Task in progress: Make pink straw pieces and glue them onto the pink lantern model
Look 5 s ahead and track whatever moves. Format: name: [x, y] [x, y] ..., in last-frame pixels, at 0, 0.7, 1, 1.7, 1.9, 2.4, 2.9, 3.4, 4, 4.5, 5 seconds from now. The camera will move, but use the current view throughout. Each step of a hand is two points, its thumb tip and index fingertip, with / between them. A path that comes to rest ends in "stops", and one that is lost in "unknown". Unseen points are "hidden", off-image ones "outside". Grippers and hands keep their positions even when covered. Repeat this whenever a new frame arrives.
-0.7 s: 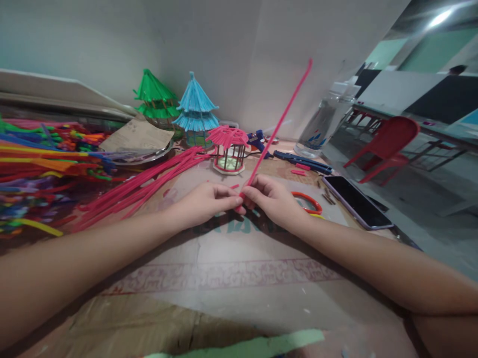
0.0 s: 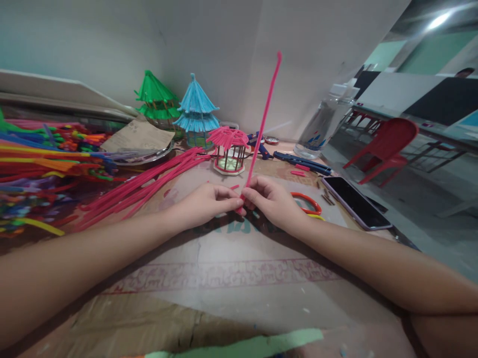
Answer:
long pink pipe cleaner: [263, 125] [259, 116] [260, 117] [268, 103] [265, 116] [265, 106] [260, 131] [241, 111] [249, 129] [244, 114] [234, 109]
scissors with red and yellow handles: [297, 206] [297, 206] [297, 206] [297, 206] [297, 206] [297, 206] [297, 206] [297, 206] [283, 211] [288, 205] [301, 188]
short pink pipe cleaner piece: [241, 204] [241, 205] [242, 204] [243, 203] [243, 203] [242, 203] [242, 201] [239, 195] [237, 191] [235, 187] [235, 187]
left hand: [247, 203]/[244, 213] [246, 202]/[244, 214] [247, 202]/[244, 214] [247, 203]/[244, 211] [247, 203]/[244, 212] [247, 202]/[243, 212] [247, 202]/[243, 211] [244, 197]/[239, 204] [242, 194]/[238, 200] [241, 189]/[237, 196] [239, 188]/[236, 195]
right hand: [242, 190]/[246, 197] [241, 190]/[246, 194] [242, 189]/[246, 192] [243, 189]/[249, 194] [243, 189]/[250, 195] [243, 190]/[250, 194] [242, 187]/[249, 192] [272, 200]/[266, 191] [294, 224]/[274, 202] [291, 213]/[284, 203] [294, 204]/[286, 190]

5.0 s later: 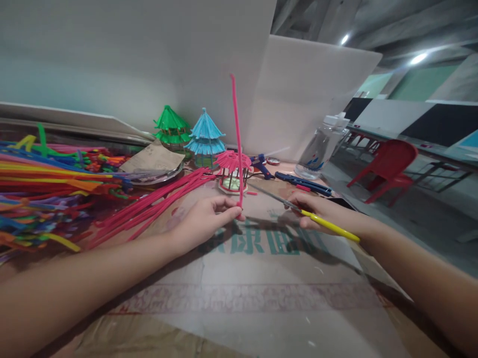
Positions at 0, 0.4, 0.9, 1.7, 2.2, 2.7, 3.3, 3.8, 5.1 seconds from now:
long pink pipe cleaner: [239, 142] [248, 145] [250, 133] [252, 137] [240, 162] [240, 162] [240, 162] [251, 115] [247, 151]
scissors with red and yellow handles: [300, 210] [294, 222] [293, 224] [293, 224] [291, 224] [289, 230] stops
short pink pipe cleaner piece: hidden hidden hidden hidden [243, 210] [236, 204] [235, 202] [203, 201] [203, 201]
left hand: [243, 209]/[239, 215] [245, 213]/[241, 219] [245, 216]/[243, 221] [244, 216]/[243, 222] [245, 214]/[242, 220] [235, 206]/[236, 209] [239, 204]/[238, 208] [239, 200]/[237, 205] [223, 214]/[225, 221]
right hand: [295, 225]/[287, 211] [290, 237]/[280, 218] [288, 240]/[284, 226] [288, 240]/[283, 226] [286, 238]/[284, 230] [290, 247]/[290, 234] [271, 182]/[267, 195] [263, 174]/[260, 184] [264, 195]/[261, 207]

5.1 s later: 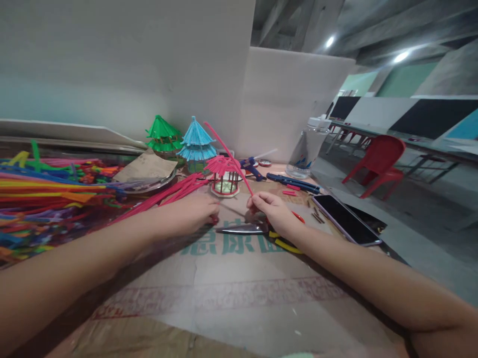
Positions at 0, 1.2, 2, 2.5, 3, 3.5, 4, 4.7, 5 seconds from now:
long pink pipe cleaner: [231, 157] [256, 172] [229, 158] [248, 171] [254, 160] [248, 174] [247, 173] stops
short pink pipe cleaner piece: hidden [235, 212] [236, 216] [238, 221] [239, 221] stops
left hand: [214, 217]/[217, 224] [238, 216]/[237, 215] [240, 217]/[237, 224] [243, 221]/[241, 230] stops
right hand: [251, 197]/[250, 208] [239, 214]/[241, 219] [237, 216]/[240, 214] [238, 210]/[244, 212] [240, 211]/[244, 214] [239, 212]/[244, 215] stops

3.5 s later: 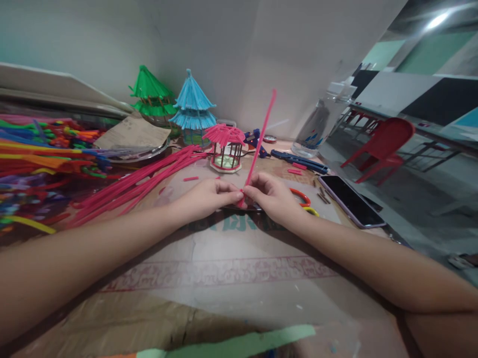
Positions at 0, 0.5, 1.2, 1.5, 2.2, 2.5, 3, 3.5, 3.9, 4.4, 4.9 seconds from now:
long pink pipe cleaner: [260, 140] [258, 140] [258, 139] [254, 138] [257, 130] [253, 132] [254, 133] [255, 126] [256, 129] stops

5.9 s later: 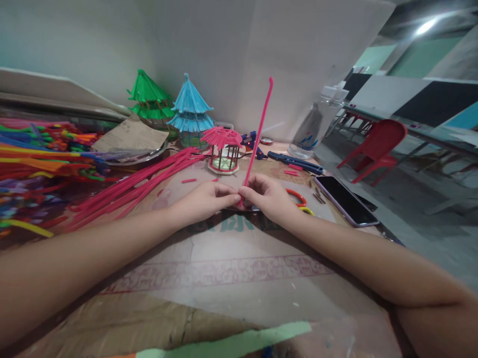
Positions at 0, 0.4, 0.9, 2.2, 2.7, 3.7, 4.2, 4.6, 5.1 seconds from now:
long pink pipe cleaner: [258, 137] [258, 133] [242, 130] [235, 130] [247, 130] [246, 137] [231, 144] stops
scissors with red and yellow handles: [281, 206] [281, 206] [281, 206] [297, 188] [289, 199] [288, 200] [288, 196] [288, 200] [276, 209]
short pink pipe cleaner piece: [240, 203] [241, 203] [237, 194] [234, 187] [238, 194] [238, 194] [238, 192] [229, 183] [225, 179]
left hand: [243, 199]/[243, 208] [244, 202]/[243, 208] [243, 198]/[238, 203] [241, 192]/[236, 198] [244, 200]/[241, 205] [244, 201]/[242, 207] [243, 198]/[239, 204] [230, 184]/[232, 185] [227, 181]/[229, 183]
right hand: [238, 189]/[246, 193] [239, 190]/[247, 194] [261, 202]/[258, 195] [293, 200]/[283, 188] [285, 215]/[278, 202] [285, 216]/[280, 206] [284, 212]/[279, 203] [291, 217]/[281, 203] [287, 218]/[268, 202]

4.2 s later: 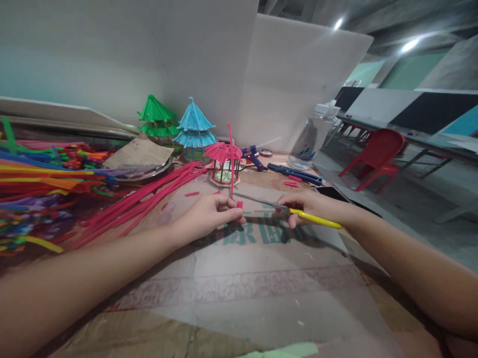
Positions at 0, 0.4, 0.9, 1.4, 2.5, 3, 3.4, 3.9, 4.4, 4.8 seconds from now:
long pink pipe cleaner: [232, 161] [232, 161] [232, 161] [230, 162] [240, 162] [242, 164] [240, 161] [239, 163] [239, 161] [235, 164]
scissors with red and yellow handles: [288, 209] [288, 213] [277, 221] [271, 218] stops
short pink pipe cleaner piece: [239, 206] [231, 196] [227, 194] [223, 192] [231, 206] stops
left hand: [244, 211]/[240, 217] [231, 198]/[234, 199] [229, 196]/[230, 197] [230, 195]/[230, 198] [233, 207]/[234, 213] [233, 205]/[234, 208] [233, 207]/[233, 212] [233, 205]/[232, 214] [234, 209]/[234, 211] [233, 210]/[230, 213]
right hand: [285, 224]/[280, 216] [292, 229]/[282, 215] [289, 231]/[269, 214] [232, 197]/[229, 194] [233, 196]/[237, 198] [230, 199]/[234, 200] [230, 200]/[234, 201] [230, 199]/[235, 201] [229, 200]/[234, 201] [230, 197]/[232, 199]

